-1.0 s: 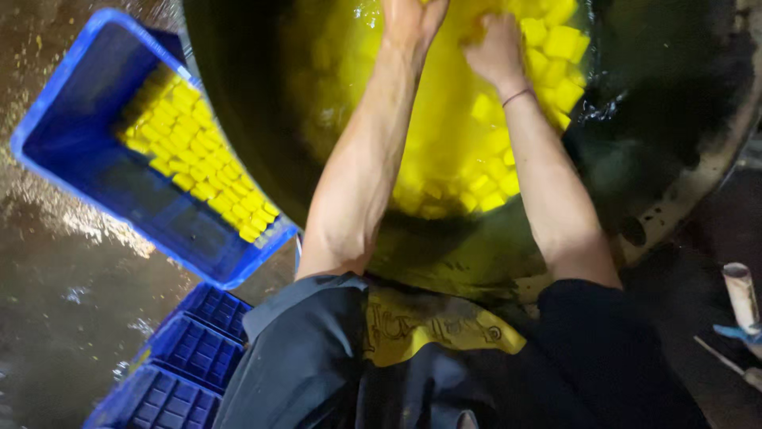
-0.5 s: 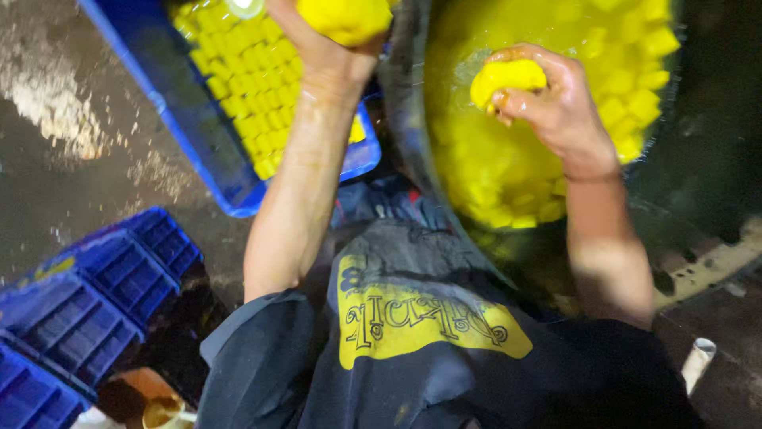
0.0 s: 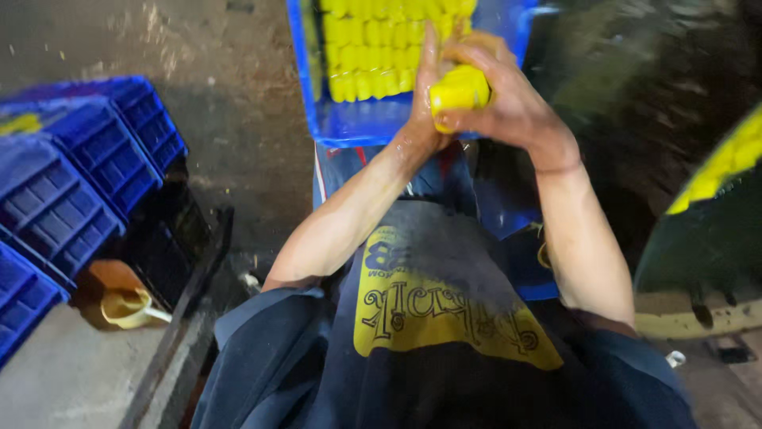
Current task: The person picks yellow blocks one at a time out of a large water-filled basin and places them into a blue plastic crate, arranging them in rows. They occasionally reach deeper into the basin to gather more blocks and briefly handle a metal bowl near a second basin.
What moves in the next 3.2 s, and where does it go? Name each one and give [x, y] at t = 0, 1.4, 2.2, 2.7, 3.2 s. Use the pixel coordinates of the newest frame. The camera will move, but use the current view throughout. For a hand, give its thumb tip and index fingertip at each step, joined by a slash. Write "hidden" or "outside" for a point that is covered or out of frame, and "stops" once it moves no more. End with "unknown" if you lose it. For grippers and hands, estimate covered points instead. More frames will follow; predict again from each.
handful of yellow blocks: hidden hidden hidden [615, 68] [690, 37]
left hand: [427, 35]/[469, 24] [579, 150]/[574, 148] [583, 59]/[573, 43] [613, 83]/[612, 68] [740, 3]/[732, 2]
right hand: [446, 119]/[459, 47] [585, 161]/[602, 147] unknown

